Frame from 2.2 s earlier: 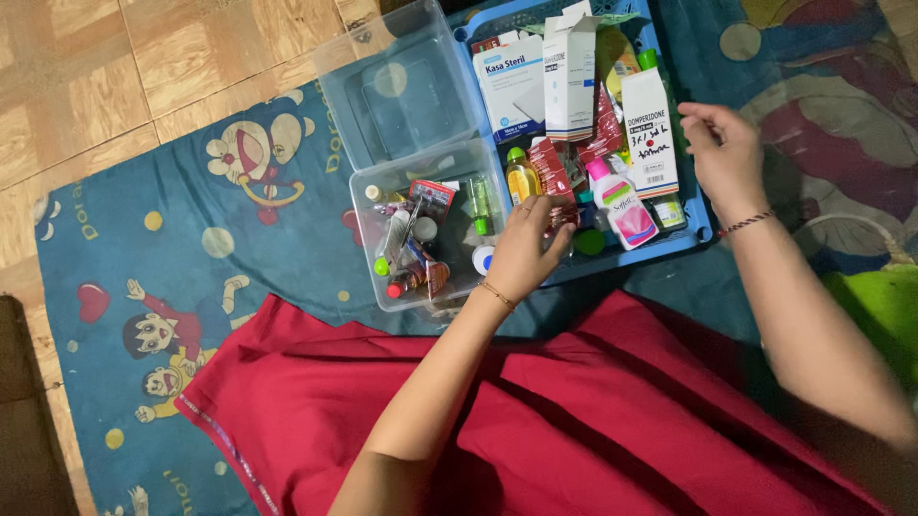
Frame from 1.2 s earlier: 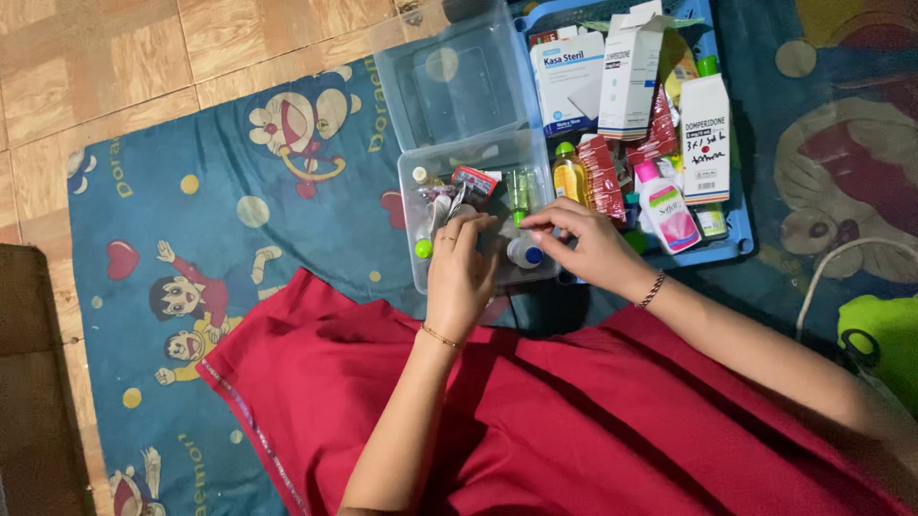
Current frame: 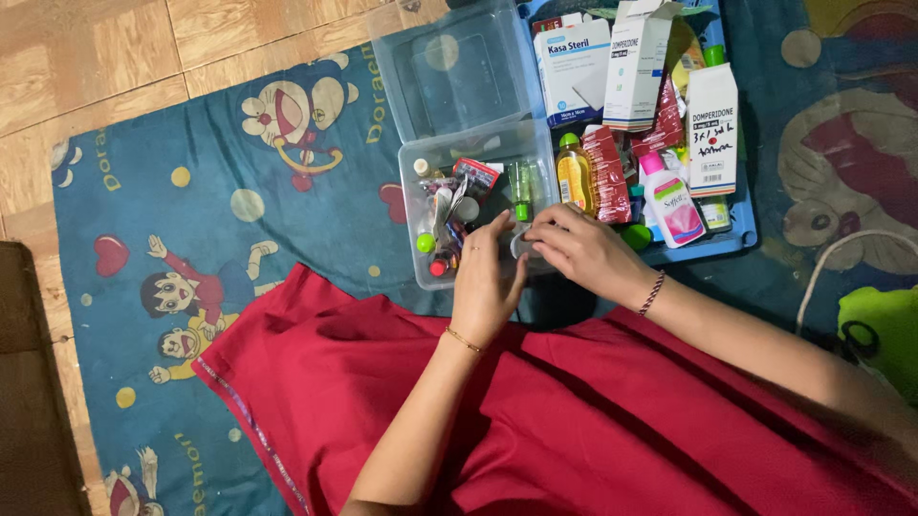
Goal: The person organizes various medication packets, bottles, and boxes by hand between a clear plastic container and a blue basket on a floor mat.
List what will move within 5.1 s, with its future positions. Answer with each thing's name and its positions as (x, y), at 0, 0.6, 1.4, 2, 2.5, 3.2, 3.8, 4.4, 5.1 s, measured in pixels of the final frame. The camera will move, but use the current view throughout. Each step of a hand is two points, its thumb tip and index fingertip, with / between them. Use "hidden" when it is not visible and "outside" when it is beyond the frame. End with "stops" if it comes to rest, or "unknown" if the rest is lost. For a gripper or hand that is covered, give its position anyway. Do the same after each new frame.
white alcohol bottle with blue cap: (522, 245) (540, 241) (562, 207) (626, 161) (654, 152) (639, 140) stops
orange and yellow cream tube: (471, 259) (471, 259) (471, 259) (471, 259) (471, 259) (471, 259) (471, 259) (476, 255) (522, 244)
left hand: (523, 259)/(506, 214) (550, 267)/(523, 225) (565, 240)/(544, 198) (579, 233)/(571, 197) (563, 238)/(560, 210) (560, 241)/(559, 213) (456, 234)/(458, 220) (459, 265)/(462, 251) (511, 260)/(495, 222)
right hand: (537, 251)/(531, 240) (549, 238)/(540, 219) (567, 238)/(561, 203) (614, 186)/(626, 160) (641, 161)/(662, 148) (627, 157)/(651, 134) (605, 164)/(604, 136) (502, 271)/(490, 264) (547, 236)/(539, 228)

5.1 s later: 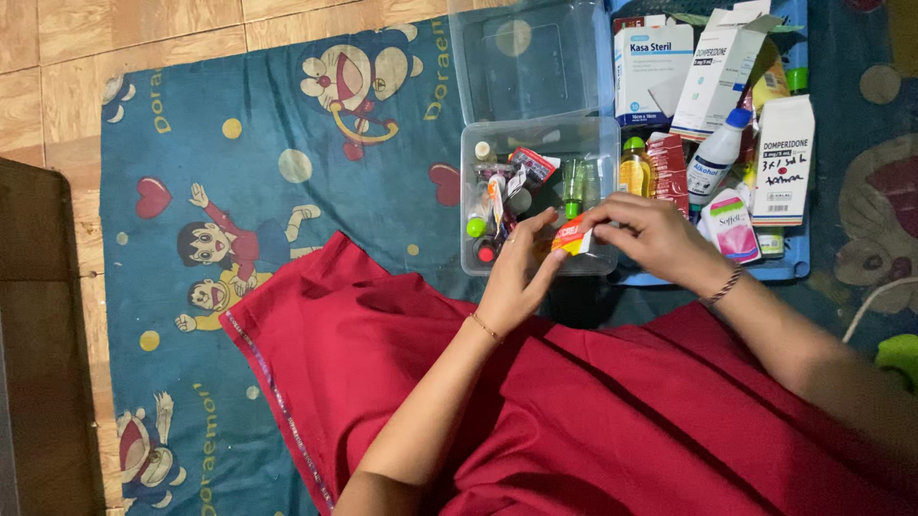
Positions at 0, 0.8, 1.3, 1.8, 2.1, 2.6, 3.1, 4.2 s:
orange and yellow cream tube: (572, 238) (573, 185) (632, 116) (663, 76) (648, 73) (651, 67) (656, 73) (656, 73)
left hand: (560, 253)/(548, 213) (553, 219)/(558, 204) (628, 169)/(608, 141) (625, 182)/(625, 158) (621, 204)/(626, 185) (621, 233)/(631, 213) (515, 229)/(494, 197) (467, 211)/(461, 211)
right hand: (598, 234)/(590, 224) (603, 216)/(588, 196) (627, 196)/(651, 130) (643, 125)/(668, 83) (637, 115)/(646, 86) (648, 116)/(648, 92) (610, 164)/(609, 141) (596, 208)/(588, 189)

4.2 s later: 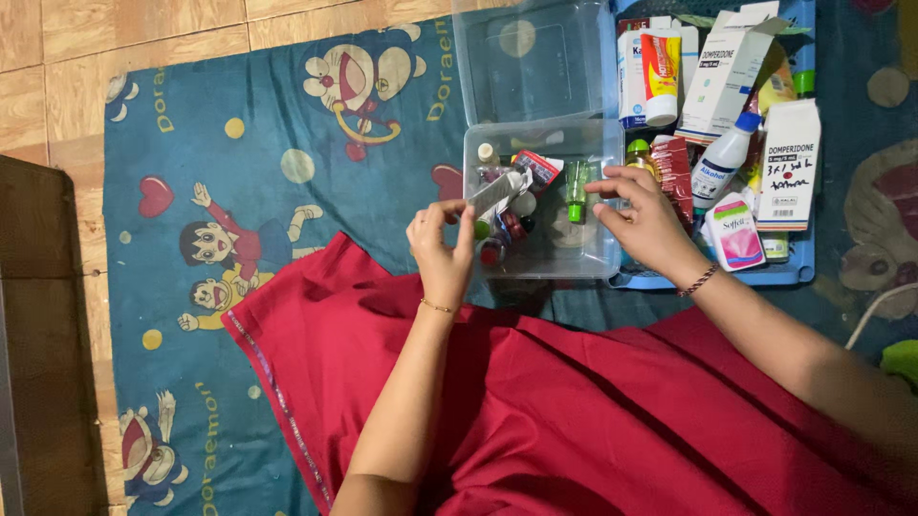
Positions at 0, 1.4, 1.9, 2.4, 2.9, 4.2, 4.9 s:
small white ointment tube: (498, 191) (617, 168) (679, 166) (665, 173) (658, 164) stops
brown glass bottle with red cap: (492, 251) (492, 251) (492, 251) (492, 251) (489, 254) (509, 253) (575, 235)
left hand: (469, 211)/(464, 211) (487, 214)/(492, 209) (487, 214)/(492, 211) (486, 215)/(491, 210) (508, 261)/(493, 248) (509, 261)/(511, 236) (544, 199)/(550, 167)
right hand: (598, 210)/(590, 190) (640, 196)/(637, 188) (677, 193)/(689, 191) (662, 194)/(679, 196) (677, 189)/(689, 174) (649, 195)/(649, 184) (595, 278)/(565, 236)

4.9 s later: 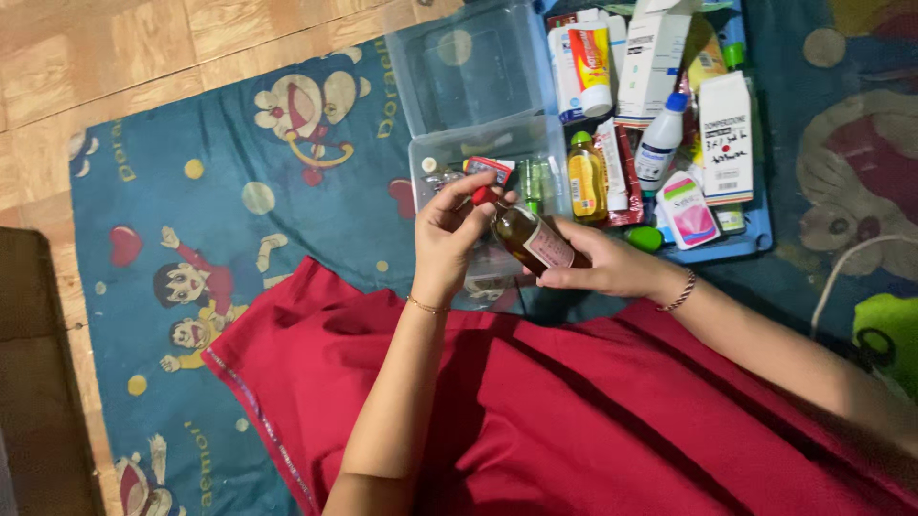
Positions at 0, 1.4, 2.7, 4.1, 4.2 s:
brown glass bottle with red cap: (529, 238) outside outside outside outside
left hand: (490, 207)/(492, 176) outside outside (595, 7)/outside (586, 20)/(589, 0)
right hand: (550, 279)/(521, 240) outside outside outside outside

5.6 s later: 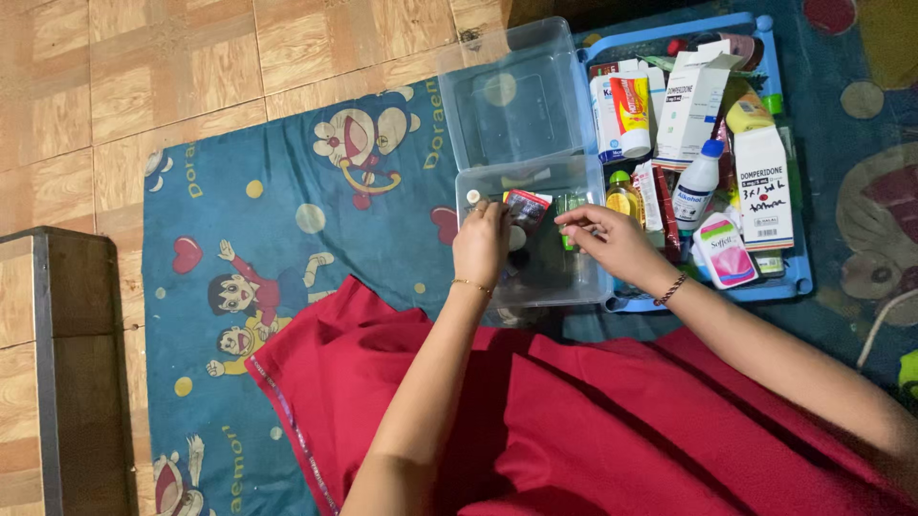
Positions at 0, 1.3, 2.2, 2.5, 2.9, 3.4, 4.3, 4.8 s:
white medicine packet with orange stripe: hidden (696, 185) (718, 249) (735, 241) (731, 242) (720, 266) stops
small dark bottle with black cap: (518, 258) hidden hidden hidden hidden hidden (517, 263) (588, 267)
left hand: (506, 216)/(504, 210) (512, 258)/(519, 254) (508, 256)/(518, 254) (505, 259)/(514, 255) (504, 259)/(513, 255) (504, 257)/(513, 252) (524, 263)/(521, 254) (589, 274)/(586, 259)
right hand: (571, 230)/(559, 221) (714, 201)/(714, 190) (726, 238)/(730, 226) (747, 229)/(752, 220) (740, 237)/(753, 218) (718, 226)/(724, 214) (605, 256)/(606, 247) (586, 293)/(577, 253)

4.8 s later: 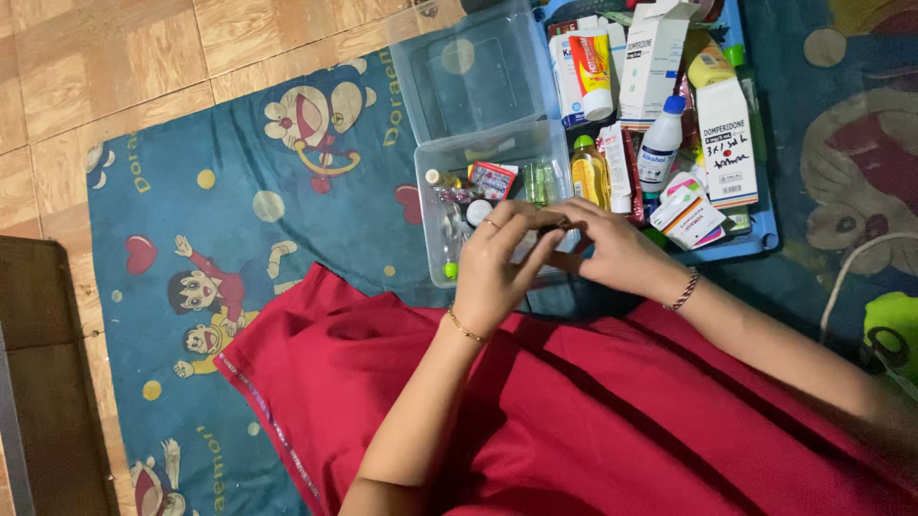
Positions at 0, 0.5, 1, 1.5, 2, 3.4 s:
small dark bottle with black cap: (556, 229) (638, 192) (649, 214) (641, 231) (637, 234) hidden
blister pack of pink pills: (455, 195) (455, 195) (455, 195) (455, 195) (456, 197) (534, 224)
left hand: (557, 236)/(552, 220) (545, 226)/(546, 209) (512, 234)/(516, 222) (510, 235)/(514, 225) (470, 220)/(470, 208) (498, 225)/(500, 216)
right hand: (557, 257)/(546, 216) (619, 187)/(619, 187) (643, 209)/(640, 203) (626, 236)/(642, 217) (622, 233)/(643, 208) (583, 231)/(575, 198)

